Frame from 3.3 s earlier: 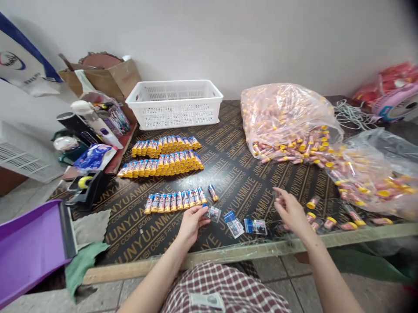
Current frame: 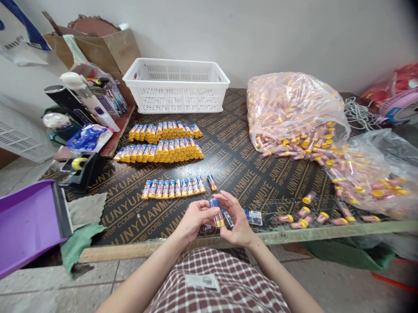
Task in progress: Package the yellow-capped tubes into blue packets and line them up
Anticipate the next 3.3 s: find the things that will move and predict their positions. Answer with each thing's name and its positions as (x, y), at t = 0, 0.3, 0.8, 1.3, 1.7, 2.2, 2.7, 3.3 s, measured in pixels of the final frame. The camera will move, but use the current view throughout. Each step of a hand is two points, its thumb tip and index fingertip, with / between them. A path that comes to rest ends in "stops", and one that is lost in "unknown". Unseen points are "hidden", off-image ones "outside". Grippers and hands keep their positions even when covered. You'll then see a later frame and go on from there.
yellow-capped pink tube: (217, 217) (215, 201) (209, 185) stops
blue and clear packet: (216, 210) (213, 196) (209, 182) stops
yellow-capped pink tube: (285, 218) (285, 218) (285, 218) (285, 217) (260, 195) (219, 204) (213, 211) (217, 216)
blue and clear packet: (206, 222) (206, 222) (207, 220) (212, 210) (207, 199) (201, 194) (210, 204) (215, 210)
left hand: (221, 210)/(219, 210) (212, 204)/(211, 205) (204, 215)/(202, 213) (209, 204)/(205, 203) (202, 193)/(201, 194) (197, 188)/(196, 193) (212, 200)/(213, 199) (219, 209)/(218, 210)
right hand: (222, 227)/(221, 194) (220, 208)/(217, 180) (211, 191)/(202, 170) (286, 218)/(278, 214) (255, 199)/(255, 195) (223, 209)/(217, 200) (220, 219)/(219, 192) (221, 226)/(219, 193)

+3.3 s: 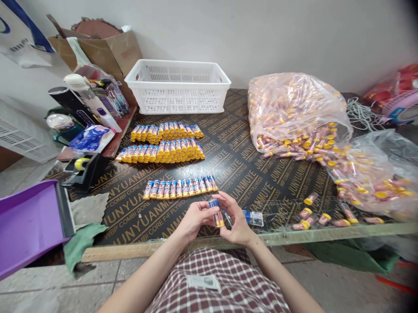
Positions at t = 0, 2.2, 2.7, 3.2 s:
left hand: (220, 209)/(220, 211) (267, 178)/(261, 162) unknown
right hand: (222, 226)/(221, 194) (282, 171)/(285, 165) (334, 144)/(338, 144) (314, 157)/(313, 159)

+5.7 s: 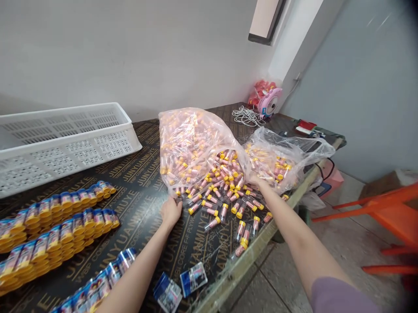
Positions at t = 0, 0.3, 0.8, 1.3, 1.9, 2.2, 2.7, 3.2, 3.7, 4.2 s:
yellow-capped pink tube: hidden hidden hidden (203, 225) (203, 225) (200, 226) (191, 240) (159, 271) (145, 296) outside
blue and clear packet: hidden hidden hidden (169, 298) (167, 301) (166, 305) outside outside outside outside
left hand: (180, 202)/(175, 200) (192, 219)/(184, 206) (195, 262)/(193, 242) (161, 298)/(159, 283) (158, 298)/(160, 303) (156, 303)/(157, 305) outside outside outside outside
right hand: (238, 175)/(240, 171) (240, 194)/(241, 189) (269, 196)/(273, 192) (240, 207)/(242, 200) (225, 229)/(225, 217) (197, 246)/(197, 240) (177, 278)/(182, 263) outside outside outside

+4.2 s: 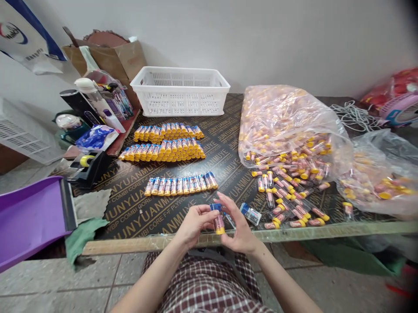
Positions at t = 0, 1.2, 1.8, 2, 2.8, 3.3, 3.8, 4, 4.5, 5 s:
yellow-capped pink tube: (218, 222) (204, 181) hidden hidden hidden hidden hidden hidden hidden hidden
blue and clear packet: (217, 216) (204, 178) hidden hidden hidden hidden hidden hidden hidden hidden
yellow-capped pink tube: (258, 173) (257, 174) (259, 177) (252, 185) (244, 199) (239, 197) (226, 204) (223, 206) (228, 217) (229, 217)
blue and clear packet: hidden (233, 215) (233, 215) (234, 216) (231, 210) (214, 193) (212, 194) (213, 194) (228, 211) (228, 211)
left hand: (220, 212)/(221, 212) (212, 181)/(202, 174) (216, 184)/(212, 187) (230, 209)/(224, 208) (221, 211)/(222, 211) (212, 191)/(210, 192) (208, 188)/(208, 193) (215, 192)/(211, 189) (231, 211)/(228, 215) (231, 212)/(230, 215)
right hand: (225, 232)/(219, 199) (247, 179)/(250, 169) (252, 179)/(253, 176) (255, 184)/(258, 178) (249, 201)/(247, 196) (245, 209)/(244, 200) (235, 216)/(230, 206) (232, 215)/(225, 210) (232, 228)/(229, 197) (232, 230)/(233, 196)

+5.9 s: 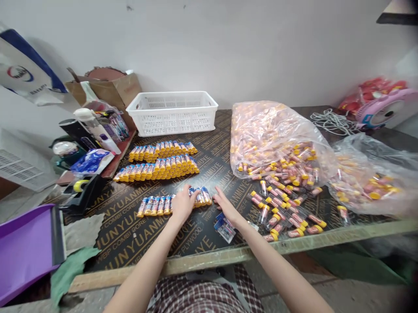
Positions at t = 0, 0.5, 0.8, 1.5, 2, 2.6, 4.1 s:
yellow-capped pink tube: (257, 202) (254, 202) (254, 203) (240, 215) (222, 212) (207, 221) (183, 198)
blue and clear packet: hidden (224, 226) (222, 226) (216, 225) (202, 214) (203, 215) (183, 194)
left hand: (197, 190)/(191, 188) (220, 228)/(216, 226) (214, 222)/(211, 222) (207, 224)/(206, 226) (200, 211)/(199, 213) (200, 210)/(200, 206) (194, 196)/(185, 192)
right hand: (217, 194)/(215, 185) (254, 202)/(255, 203) (250, 202)/(252, 201) (239, 217)/(236, 211) (231, 224)/(229, 214) (223, 233)/(214, 224) (226, 232)/(232, 202)

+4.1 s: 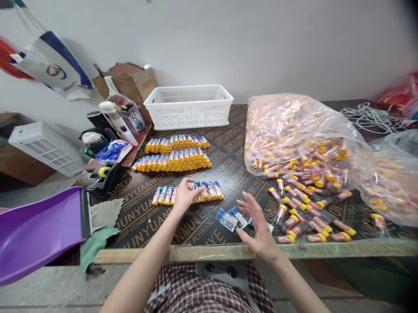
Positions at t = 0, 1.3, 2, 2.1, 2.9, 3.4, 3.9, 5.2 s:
yellow-capped pink tube: hidden (248, 207) (233, 217) (228, 220) (232, 235) (231, 233) (194, 190) hidden
blue and clear packet: (227, 220) (224, 212) (214, 209) (216, 210) (230, 227) (229, 226) (192, 188) hidden
left hand: (207, 189)/(198, 184) (222, 212)/(214, 204) (210, 201)/(210, 207) (209, 201)/(211, 206) (236, 226)/(235, 225) (235, 226)/(234, 226) (199, 186)/(190, 182) (214, 203)/(212, 206)
right hand: (239, 227)/(247, 197) (255, 213)/(254, 205) (242, 232)/(238, 224) (238, 233)/(234, 224) (238, 248)/(235, 211) (235, 247)/(236, 210) (247, 228)/(254, 201) (248, 226)/(245, 214)

